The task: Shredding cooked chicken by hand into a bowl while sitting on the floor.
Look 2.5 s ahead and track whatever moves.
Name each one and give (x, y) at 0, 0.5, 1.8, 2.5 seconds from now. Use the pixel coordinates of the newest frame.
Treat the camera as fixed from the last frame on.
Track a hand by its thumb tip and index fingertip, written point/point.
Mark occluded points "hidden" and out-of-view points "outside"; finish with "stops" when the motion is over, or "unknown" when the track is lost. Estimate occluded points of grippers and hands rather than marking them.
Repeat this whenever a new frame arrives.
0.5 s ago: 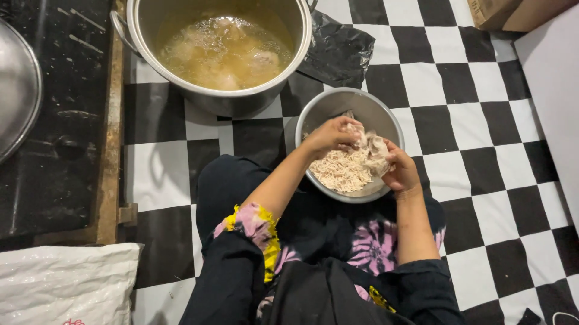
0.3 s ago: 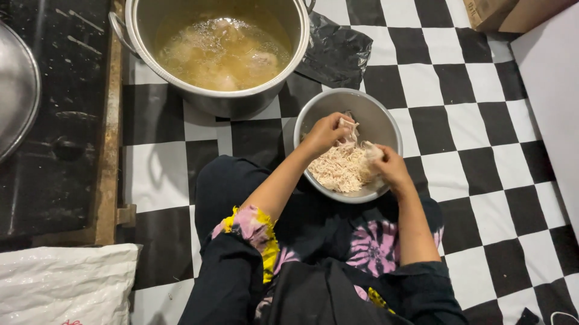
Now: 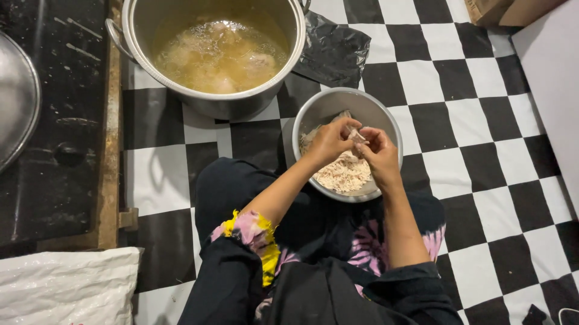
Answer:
left hand: (350, 144)/(359, 127) (362, 144)/(360, 124) (360, 144)/(358, 109) (359, 148)/(361, 113)
right hand: (355, 147)/(361, 132) (367, 144)/(372, 128) (364, 145)/(369, 138) (368, 151)/(372, 141)

